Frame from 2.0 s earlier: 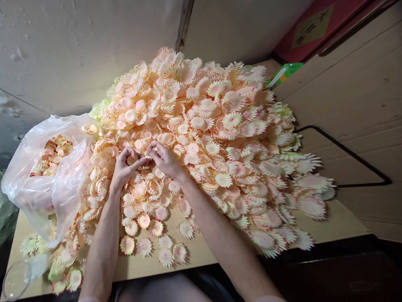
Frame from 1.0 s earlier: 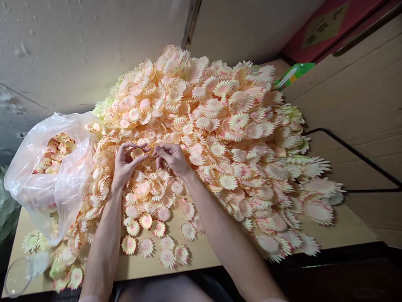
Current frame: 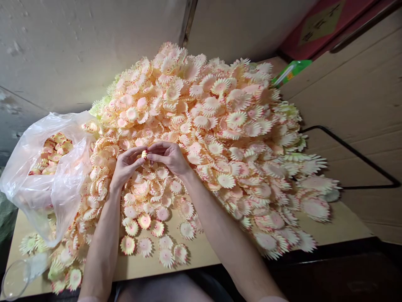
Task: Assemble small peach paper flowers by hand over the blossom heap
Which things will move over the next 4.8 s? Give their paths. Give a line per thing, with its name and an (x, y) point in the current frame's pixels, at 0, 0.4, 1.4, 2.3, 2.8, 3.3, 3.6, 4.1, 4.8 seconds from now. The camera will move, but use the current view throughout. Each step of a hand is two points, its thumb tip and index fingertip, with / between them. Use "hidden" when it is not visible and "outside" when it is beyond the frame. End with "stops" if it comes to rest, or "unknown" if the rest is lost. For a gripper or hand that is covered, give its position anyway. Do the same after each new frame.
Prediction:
small stack of peach paper flowers: (144, 154) (145, 155) (144, 153) (130, 149) (142, 151) (143, 151) (143, 156) (145, 153) (145, 152)
left hand: (145, 161)/(145, 150) (145, 160)/(147, 150) (145, 159)/(141, 160) (127, 150)/(124, 155) (140, 156)/(139, 154) (145, 162)/(140, 147) (148, 166)/(144, 148) (139, 155)/(136, 147) (143, 158)/(138, 149)
right hand: (148, 159)/(149, 151) (150, 158)/(153, 152) (148, 157)/(155, 154) (161, 152)/(162, 147) (145, 163)/(145, 153) (147, 159)/(146, 155) (147, 155)/(145, 155) (147, 155)/(148, 156) (148, 157)/(150, 151)

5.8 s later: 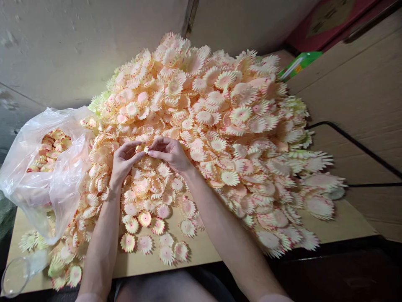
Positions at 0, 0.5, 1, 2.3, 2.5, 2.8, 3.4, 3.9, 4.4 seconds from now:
small stack of peach paper flowers: (146, 149) (146, 149) (145, 150) (129, 145) (138, 149) (143, 149) (145, 148) (143, 151) (141, 151)
left hand: (145, 155)/(140, 145) (145, 156)/(140, 145) (143, 153)/(144, 148) (125, 143)/(124, 144) (138, 148)/(137, 149) (141, 149)/(141, 151) (143, 151)/(138, 148) (143, 153)/(136, 152) (138, 151)/(131, 146)
right hand: (149, 156)/(152, 149) (148, 156)/(152, 150) (148, 156)/(154, 151) (166, 146)/(167, 143) (148, 154)/(152, 152) (141, 158)/(146, 156) (148, 153)/(155, 154) (145, 156)/(149, 158) (146, 156)/(148, 158)

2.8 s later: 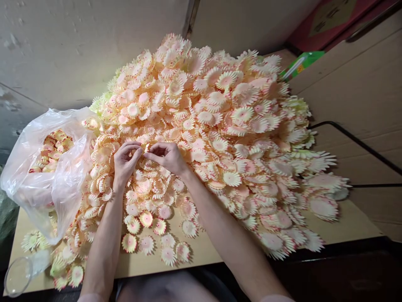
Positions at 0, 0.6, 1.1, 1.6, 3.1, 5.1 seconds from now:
left hand: (142, 150)/(142, 151) (144, 151)/(139, 148) (144, 154)/(138, 152) (139, 152)/(133, 147) (141, 150)/(135, 148) (141, 151)/(142, 148)
right hand: (143, 158)/(148, 157) (149, 153)/(156, 154) (147, 156)/(150, 158) (147, 156)/(150, 159) (143, 156)/(155, 158) (152, 144)/(153, 146)

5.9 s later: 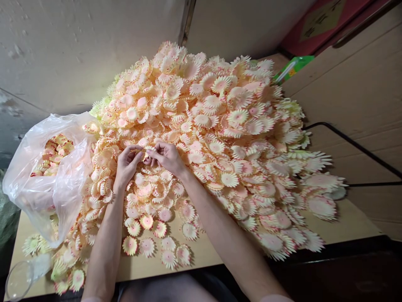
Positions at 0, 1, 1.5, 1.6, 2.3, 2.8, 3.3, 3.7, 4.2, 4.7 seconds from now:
small stack of peach paper flowers: (145, 153) (144, 154) (132, 150) (132, 149) (145, 152) (147, 154) (147, 153) (146, 152) (145, 154) (145, 150)
right hand: (145, 153)/(154, 156) (144, 156)/(158, 157) (152, 150)/(160, 156) (156, 144)/(157, 154) (149, 159)/(147, 156) (147, 159)/(147, 158) (147, 161)/(146, 157) (147, 160)/(146, 156) (147, 155)/(146, 157) (148, 154)/(149, 156)

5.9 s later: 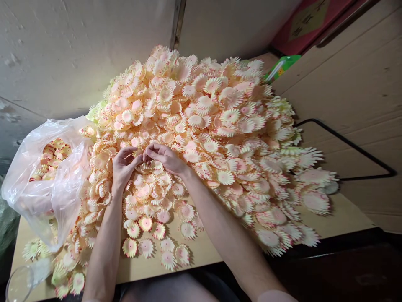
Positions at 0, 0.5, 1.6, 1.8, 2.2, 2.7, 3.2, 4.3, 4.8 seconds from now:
small stack of peach paper flowers: (139, 154) (140, 157) (142, 157) (142, 157) (143, 154) (139, 156) (141, 157) (140, 156) (129, 153)
left hand: (142, 159)/(136, 151) (148, 165)/(144, 153) (144, 160)/(145, 153) (144, 159)/(145, 153) (141, 157)/(138, 151) (144, 160)/(137, 154) (140, 156)/(137, 155) (139, 155)/(136, 155) (128, 151)/(123, 150)
right hand: (146, 153)/(147, 157) (141, 158)/(144, 158) (142, 158)/(144, 159) (142, 158)/(145, 159) (145, 153)/(146, 156) (141, 162)/(148, 160) (141, 159)/(147, 160) (143, 156)/(149, 159) (154, 145)/(161, 151)

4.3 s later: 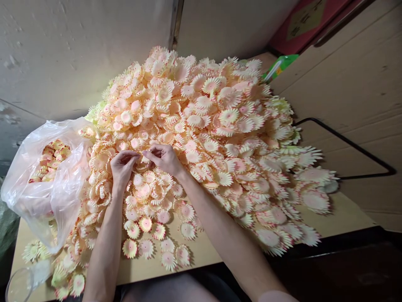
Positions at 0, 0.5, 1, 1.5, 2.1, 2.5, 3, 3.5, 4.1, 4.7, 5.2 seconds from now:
small stack of peach paper flowers: (139, 157) (129, 153) (132, 152) (142, 156) (142, 157) (143, 154) (144, 156) (144, 158) (143, 156) stops
left hand: (139, 156)/(136, 155) (127, 151)/(122, 151) (127, 151)/(128, 149) (142, 164)/(141, 151) (142, 162)/(142, 153) (142, 160)/(143, 151) (143, 161)/(144, 151) (141, 161)/(144, 154) (145, 163)/(139, 162) (140, 158)/(138, 158) (135, 154)/(132, 154)
right hand: (142, 157)/(149, 160) (153, 146)/(160, 151) (151, 150)/(154, 146) (145, 162)/(142, 158) (144, 165)/(142, 159) (144, 162)/(144, 158) (145, 164)/(144, 159) (146, 163)/(144, 159) (145, 161)/(146, 161) (145, 157)/(145, 158) (150, 153)/(151, 153)

